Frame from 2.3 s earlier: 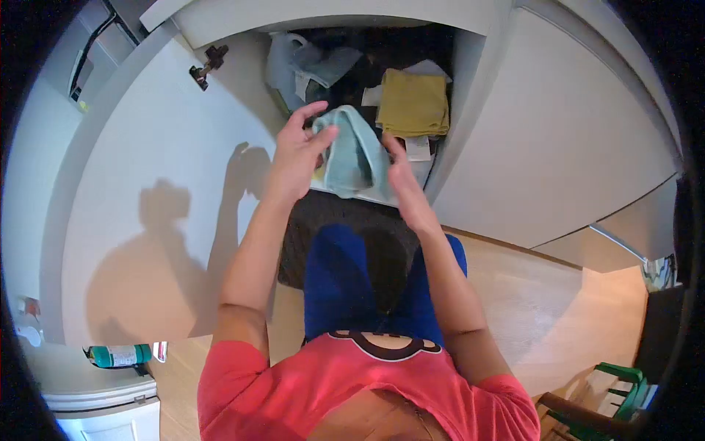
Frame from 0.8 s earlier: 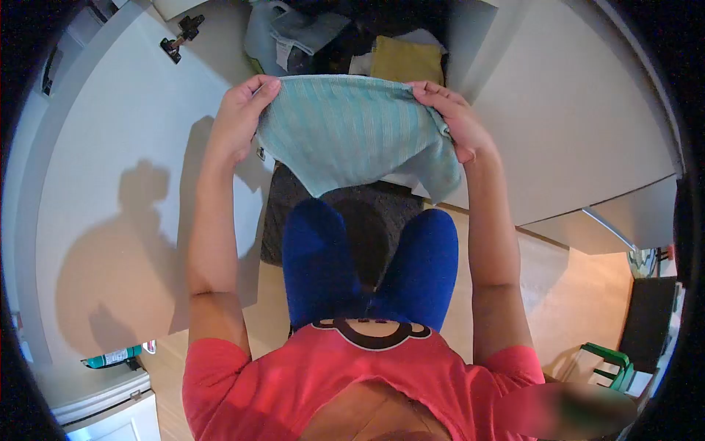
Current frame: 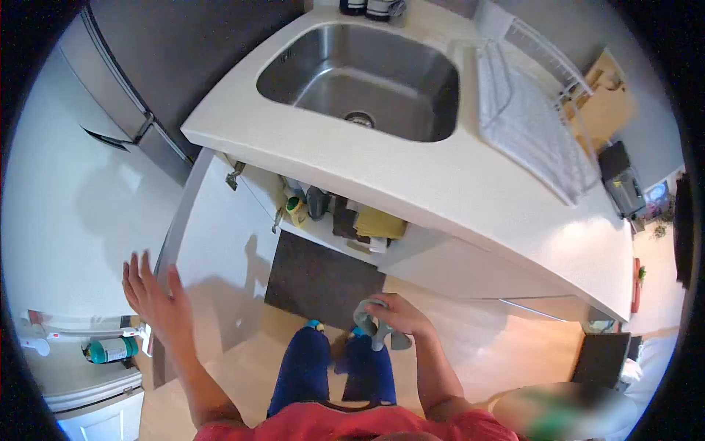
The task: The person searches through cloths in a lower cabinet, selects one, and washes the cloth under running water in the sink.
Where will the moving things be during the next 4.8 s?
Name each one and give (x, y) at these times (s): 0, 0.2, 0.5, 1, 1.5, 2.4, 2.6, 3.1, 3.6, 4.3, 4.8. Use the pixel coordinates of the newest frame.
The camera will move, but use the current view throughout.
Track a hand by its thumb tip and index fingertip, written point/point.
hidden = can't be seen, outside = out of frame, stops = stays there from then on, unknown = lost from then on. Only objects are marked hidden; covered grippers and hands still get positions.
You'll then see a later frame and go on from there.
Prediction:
light teal cloth: (376, 324) (405, 361) (459, 399) (556, 382) outside outside outside outside outside outside (363, 69)
white cabinet door: (211, 265) (221, 266) (244, 275) (313, 241) hidden hidden hidden hidden hidden hidden hidden
left hand: (168, 268)/(145, 253) (174, 316)/(155, 302) (214, 334)/(203, 307) (368, 278)/(327, 258) (313, 7)/(335, 36) outside outside outside outside outside (366, 50)/(367, 59)
right hand: (368, 308)/(369, 300) (411, 341)/(412, 336) (457, 386)/(454, 374) (590, 339)/(571, 318) outside outside outside outside outside outside (402, 24)/(399, 10)

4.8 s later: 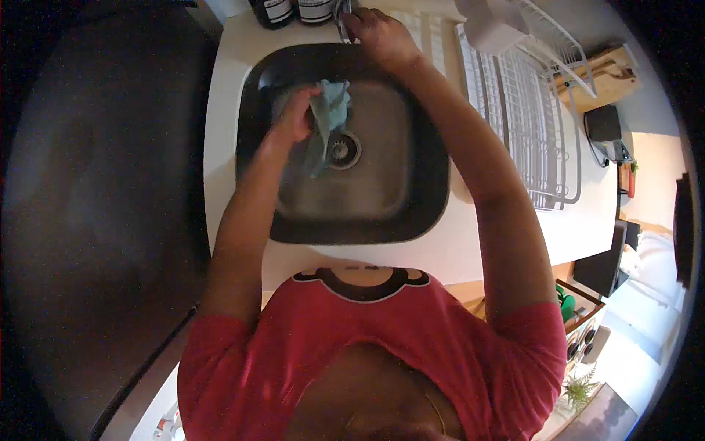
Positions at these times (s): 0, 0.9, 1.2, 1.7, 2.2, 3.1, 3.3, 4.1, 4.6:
light teal cloth: (328, 117) (366, 109) (338, 103) (327, 122) (328, 123) (334, 121) (336, 121) (349, 142) (355, 138)
left hand: (322, 91)/(325, 94) (368, 96)/(366, 92) (326, 86)/(337, 86) (303, 92)/(317, 91) (310, 113)/(325, 109) (330, 133)/(322, 130) (329, 96)/(338, 103) (339, 112)/(334, 118) (326, 118)/(340, 121)
right hand: (359, 44)/(347, 17) (347, 37)/(336, 15) (352, 95)/(353, 91) (366, 96)/(350, 108) (313, 116)/(319, 116) (360, 88)/(356, 97) (358, 95)/(356, 91) (348, 113)/(348, 113) (312, 131)/(316, 128)

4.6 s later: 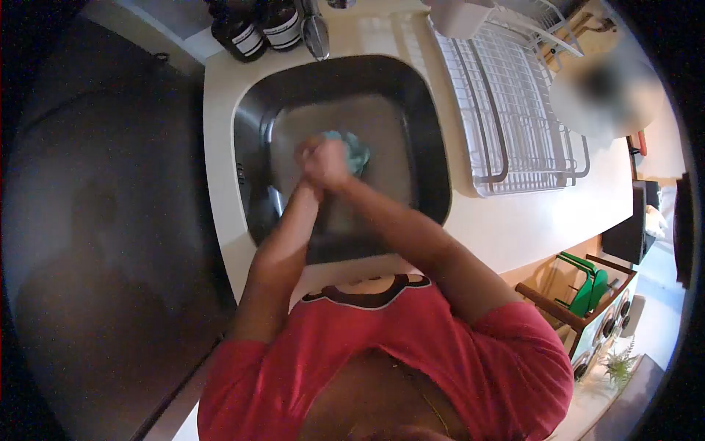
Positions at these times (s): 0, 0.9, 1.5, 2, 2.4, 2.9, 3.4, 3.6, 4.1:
light teal cloth: (350, 152) (339, 155) (352, 176) (359, 169) (344, 139) (354, 160) (342, 179) (349, 168) (339, 178)
left hand: (319, 138)/(334, 138) (333, 116)/(336, 116) (335, 133)/(345, 131) (330, 136)/(348, 136) (312, 156)/(301, 153) (312, 143)/(335, 142) (337, 140)/(352, 139) (329, 134)/(342, 140) (335, 155)/(332, 153)
right hand: (306, 154)/(310, 150) (340, 116)/(332, 126) (334, 131)/(334, 129) (310, 163)/(312, 161) (372, 89)/(374, 91) (303, 178)/(302, 166) (334, 137)/(335, 134) (340, 125)/(344, 123) (340, 130)/(343, 122)

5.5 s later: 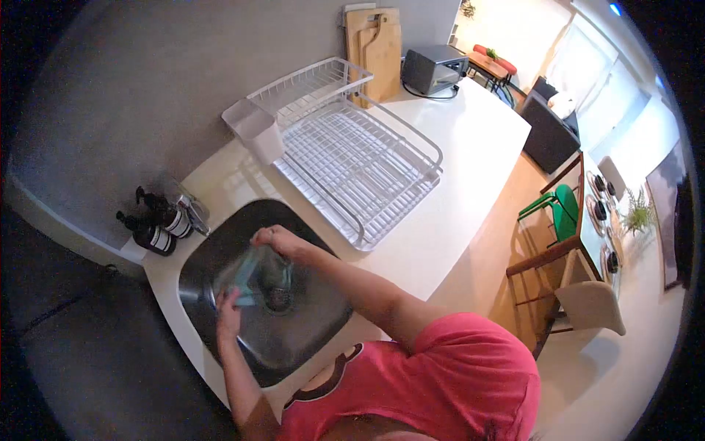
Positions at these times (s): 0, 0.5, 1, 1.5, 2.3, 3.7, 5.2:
light teal cloth: (249, 276) (285, 310) (246, 280) (264, 295) (244, 277) (262, 301) (237, 260)
left hand: (238, 284)/(241, 276) (242, 280)/(250, 276) (241, 277)/(235, 271) (237, 278)/(252, 274) (220, 280)/(238, 269) (237, 279)/(253, 272) (224, 245)/(230, 246)
right hand: (255, 242)/(252, 246) (238, 279)/(245, 279) (235, 260)/(235, 259) (230, 271)/(242, 275) (236, 254)/(240, 255) (227, 276)/(242, 280) (235, 244)/(245, 253)

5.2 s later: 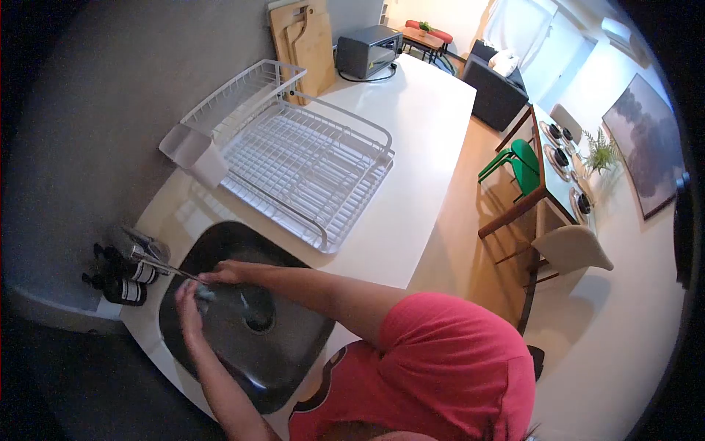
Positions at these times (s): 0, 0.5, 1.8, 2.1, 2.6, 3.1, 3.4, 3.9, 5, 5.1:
light teal cloth: (209, 293) (220, 298) (229, 296) (224, 309) (233, 297) (215, 297) (216, 299) (217, 291) (224, 316) (224, 317)
left hand: (192, 281)/(199, 280) (195, 280)/(204, 274) (212, 289)/(219, 285) (202, 306)/(221, 295) (214, 291)/(227, 287) (206, 299)/(218, 300) (215, 303)/(223, 297) (215, 298)/(210, 284) (211, 307)/(216, 302) (202, 313)/(207, 308)
right hand: (203, 278)/(215, 283) (198, 274)/(206, 274) (213, 274)/(215, 285) (205, 290)/(210, 290) (225, 286)/(226, 279) (213, 305)/(208, 288) (210, 318)/(216, 310) (228, 300)/(219, 291) (226, 301)/(232, 291) (240, 304)/(240, 289)

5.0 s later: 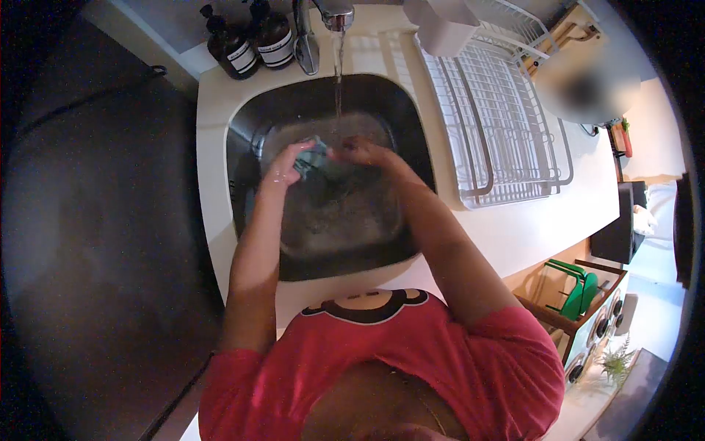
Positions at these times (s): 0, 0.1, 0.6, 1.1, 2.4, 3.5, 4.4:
light teal cloth: (313, 158) (311, 158) (321, 158) (330, 148) (327, 148) (326, 141) (323, 151)
left hand: (310, 139)/(317, 140) (293, 135)/(301, 136) (314, 140)/(332, 143) (326, 138)/(317, 131) (309, 128)/(322, 130) (320, 134)/(325, 136) (328, 139)/(321, 125)
right hand: (332, 148)/(339, 143) (340, 161)/(348, 148) (311, 141)/(320, 141) (323, 130)/(329, 132) (348, 157)/(349, 143) (333, 149)/(326, 143) (327, 157)/(325, 148)

